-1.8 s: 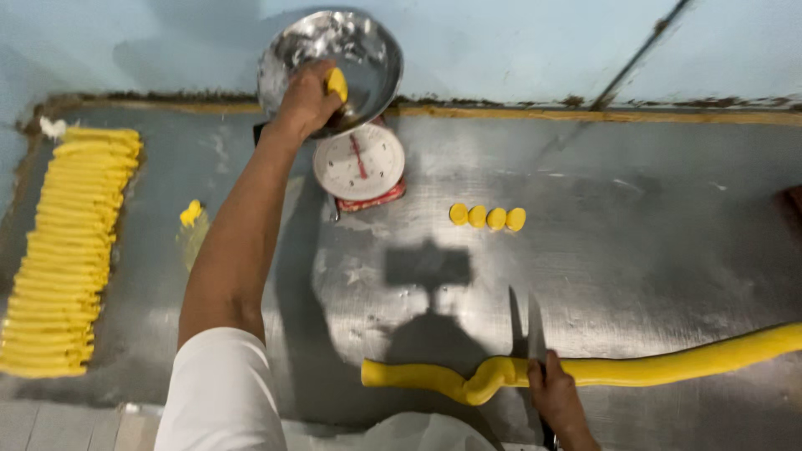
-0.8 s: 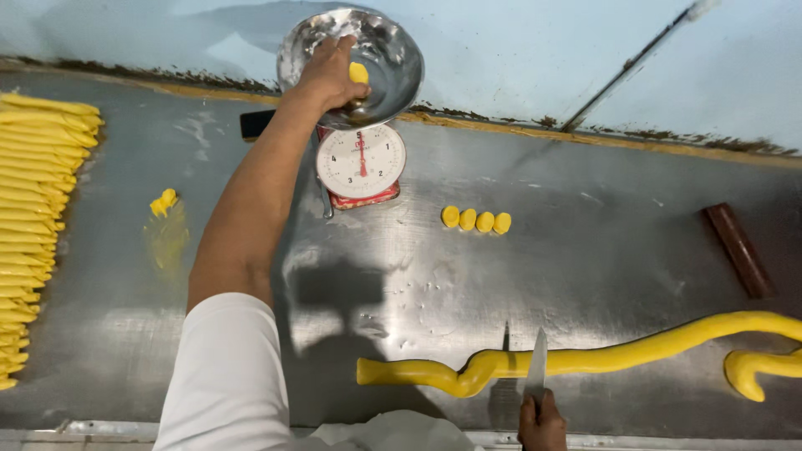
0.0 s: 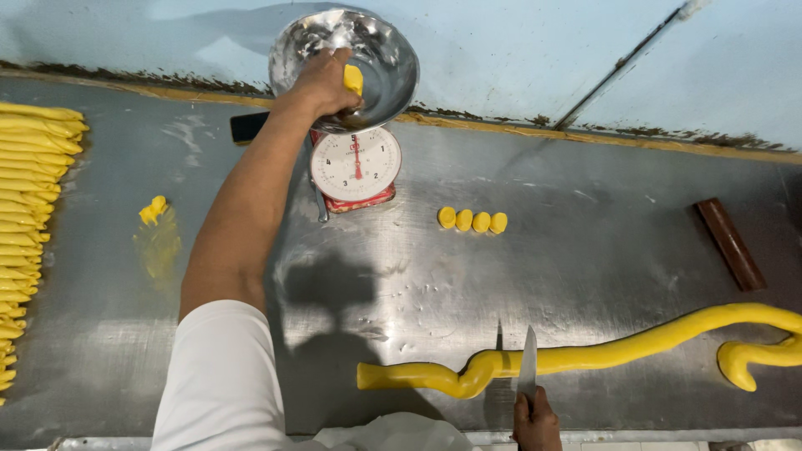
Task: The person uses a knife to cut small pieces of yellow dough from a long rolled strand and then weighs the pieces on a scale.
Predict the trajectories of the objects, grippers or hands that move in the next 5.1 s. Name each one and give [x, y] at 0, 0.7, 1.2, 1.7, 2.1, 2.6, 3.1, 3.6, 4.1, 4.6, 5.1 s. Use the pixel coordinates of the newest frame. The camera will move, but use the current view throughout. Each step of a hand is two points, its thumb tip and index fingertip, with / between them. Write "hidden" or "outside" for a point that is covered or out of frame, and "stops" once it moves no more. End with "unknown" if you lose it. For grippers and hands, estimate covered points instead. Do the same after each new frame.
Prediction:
black-handled kitchen knife: [526, 377] [534, 381] [524, 383] [559, 381] [559, 377] [495, 379] [378, 383] [387, 380] [383, 382] [397, 403] [470, 412]
short yellow dough piece: [352, 80] [354, 77] [419, 61] [552, 208] [513, 233] hidden hidden hidden hidden hidden [500, 259]
left hand: [360, 106]/[347, 51] [356, 103]/[343, 53] [346, 83]/[337, 64] [463, 240]/[467, 220] [446, 248]/[447, 218] [320, 321]/[313, 301] [369, 384]/[369, 351] [372, 384]/[372, 348] [375, 377]/[372, 350] [377, 377]/[376, 351] [356, 374]/[351, 352]
right hand: [521, 397]/[524, 396] [528, 401]/[530, 398] [519, 390]/[525, 392] [553, 389]/[560, 392] [553, 376]/[557, 375] [491, 386]/[495, 376] [379, 409]/[386, 399] [385, 405]/[395, 397] [380, 409]/[392, 397] [400, 427]/[410, 416] [464, 421]/[471, 411]

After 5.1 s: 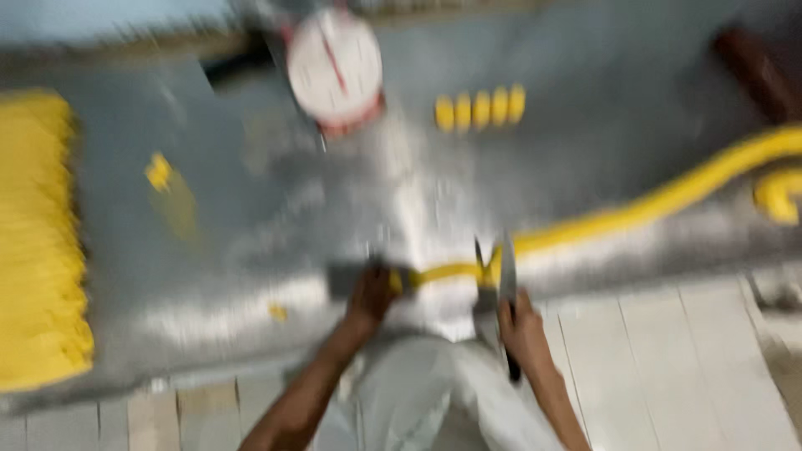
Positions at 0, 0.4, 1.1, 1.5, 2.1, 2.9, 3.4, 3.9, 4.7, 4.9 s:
black-handled kitchen knife: [508, 294] [525, 257] [543, 273] [547, 278] [557, 279] [591, 276] [601, 257] [584, 254] [401, 303] [405, 300]
short yellow dough piece: [396, 281] [307, 22] outside outside outside [550, 81] [533, 99] [515, 128] stops
left hand: [396, 289]/[387, 271] [312, 65]/[289, 29] outside outside [315, 22]/outside [494, 131]/[497, 83] [472, 160]/[474, 124] [428, 210]/[413, 179] [391, 306]/[384, 276] [396, 301]/[387, 272]
right hand: [503, 303]/[508, 294] [522, 271]/[529, 267] [538, 281]/[541, 284] [541, 285]/[544, 290] [550, 285]/[553, 284] [587, 284]/[591, 285] [595, 265]/[602, 266] [584, 257]/[587, 259] [409, 328]/[414, 316] [409, 323]/[416, 314]

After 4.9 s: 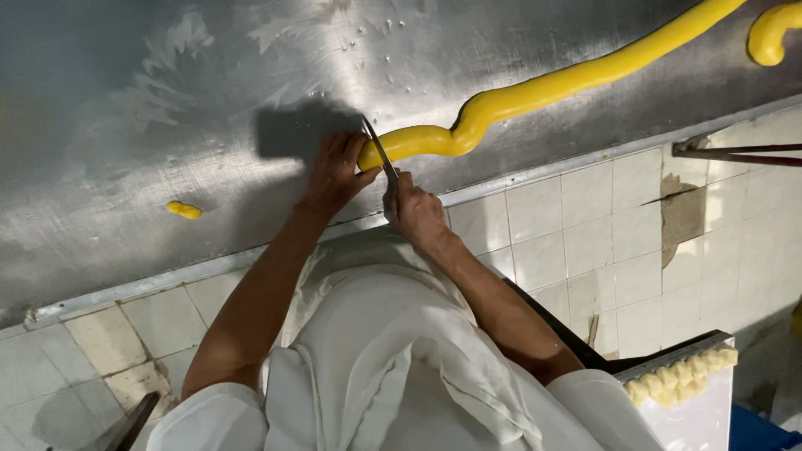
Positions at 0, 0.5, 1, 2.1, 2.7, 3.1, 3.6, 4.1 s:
black-handled kitchen knife: [388, 170] [392, 160] [388, 158] [400, 181] [490, 176] [520, 147] [516, 147] [525, 162]
short yellow dough piece: hidden hidden hidden [374, 150] outside outside outside outside
left hand: [377, 172]/[367, 138] [383, 175]/[368, 127] [384, 164]/[370, 125] [381, 165]/[373, 137] outside outside outside outside
right hand: [394, 196]/[402, 186] [396, 189]/[406, 179] [393, 183]/[402, 172] [404, 201]/[411, 190] [487, 190]/[490, 182] [517, 154]/[521, 147] [513, 165]/[518, 162] [518, 180]/[523, 176]

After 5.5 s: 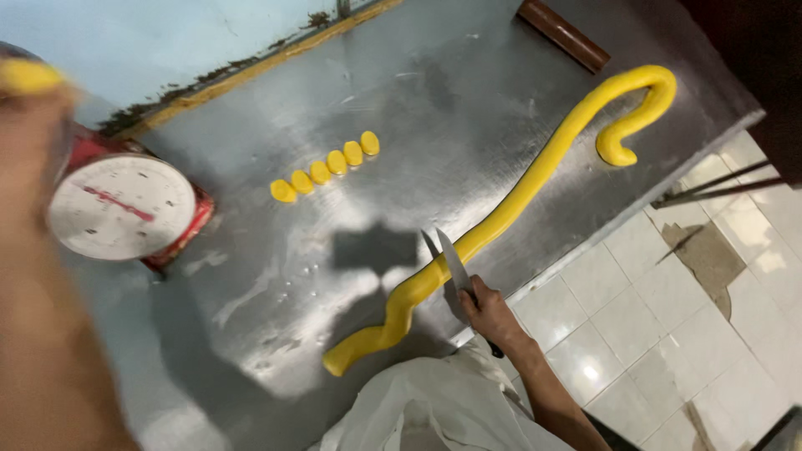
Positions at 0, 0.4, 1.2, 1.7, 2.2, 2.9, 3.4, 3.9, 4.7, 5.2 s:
black-handled kitchen knife: [462, 283] [496, 239] [368, 137] [461, 213] [365, 371] [443, 218] [440, 162] stops
long yellow dough strand: [533, 184] [533, 184] [533, 184] [533, 184] [499, 193] [503, 161] [514, 162] [515, 178] [493, 208] [498, 198]
short yellow dough piece: [30, 78] [347, 157] [352, 142] [352, 142] [352, 142] [352, 142] [352, 142] hidden hidden hidden
left hand: [83, 126]/[43, 113] [357, 170]/[342, 151] [357, 189]/[343, 160] [318, 368]/[281, 345] [338, 399]/[310, 367] [400, 331]/[373, 302] [384, 351]/[355, 324] [346, 369]/[323, 355] [336, 299]/[292, 287] [326, 378]/[295, 359]
right hand: [461, 293]/[470, 291] [495, 262]/[503, 261] [369, 172]/[363, 157] [474, 214]/[465, 222] [396, 357]/[394, 349] [472, 222]/[463, 199] [458, 201]/[452, 168] [399, 324]/[391, 300] [352, 283]/[343, 250] [352, 356]/[330, 326]

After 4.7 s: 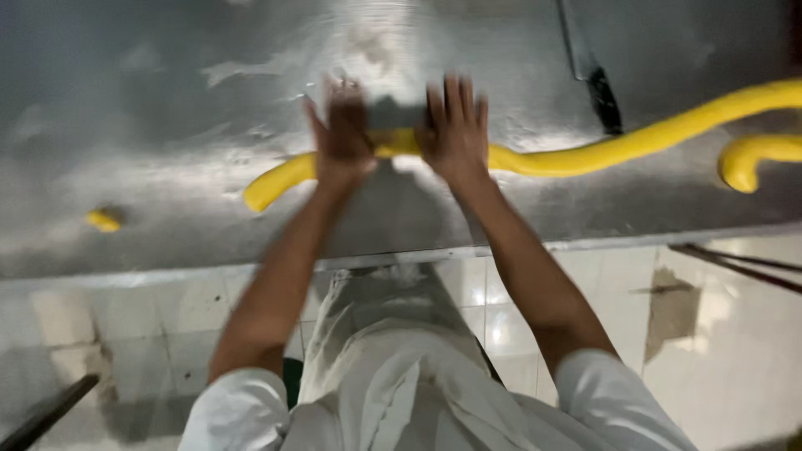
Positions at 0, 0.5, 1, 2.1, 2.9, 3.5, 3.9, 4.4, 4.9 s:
black-handled kitchen knife: [589, 65] [589, 65] [589, 65] [589, 65] [659, 100] [511, 218] [497, 258] [520, 280] [418, 219]
long yellow dough strand: [583, 159] [612, 148] [660, 130] [594, 154] [579, 174] [653, 148] stops
small yellow dough scrap: [103, 220] [103, 220] [103, 220] [103, 220] [103, 220] [103, 220] [237, 231] [330, 185] [223, 182]
left hand: [386, 134]/[352, 88] [333, 202]/[317, 163] [383, 212]/[376, 173] [424, 209]/[425, 171] [291, 225]/[276, 186] [299, 215]/[289, 203] [246, 206]/[241, 200] [323, 163]/[318, 150] [369, 180]/[347, 140]
right hand: [417, 129]/[434, 87] [367, 199]/[366, 156] [387, 193]/[400, 152] [468, 199]/[480, 170] [640, 119]/[634, 123] [534, 244]/[500, 220] [477, 268]/[485, 267] [498, 280]/[499, 282] [420, 236]/[430, 225]

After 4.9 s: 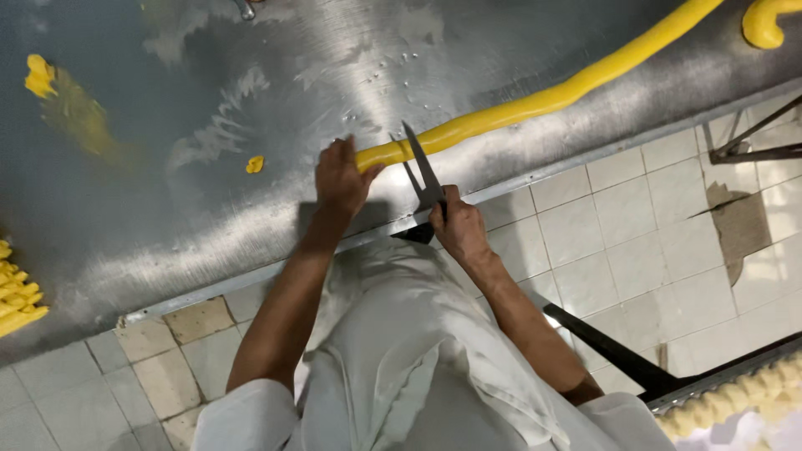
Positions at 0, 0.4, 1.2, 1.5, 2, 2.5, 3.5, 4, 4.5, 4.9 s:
black-handled kitchen knife: [430, 183] [396, 152] [392, 166] [398, 168] [415, 194] [560, 198] [578, 97] [565, 96] [583, 70] [624, 70]
short yellow dough piece: hidden hidden hidden hidden [382, 152] outside outside outside outside outside
left hand: [379, 171]/[351, 140] [375, 170]/[365, 142] [391, 180]/[377, 135] [390, 176]/[381, 141] [388, 168]/[380, 141] outside outside outside outside outside
right hand: [437, 205]/[444, 193] [410, 197]/[415, 185] [402, 203]/[412, 195] [404, 203]/[412, 192] [428, 223]/[434, 200] [505, 199]/[507, 197] [527, 142]/[529, 144] [524, 147]/[527, 148] [535, 130]/[534, 127] [549, 149]/[550, 157]

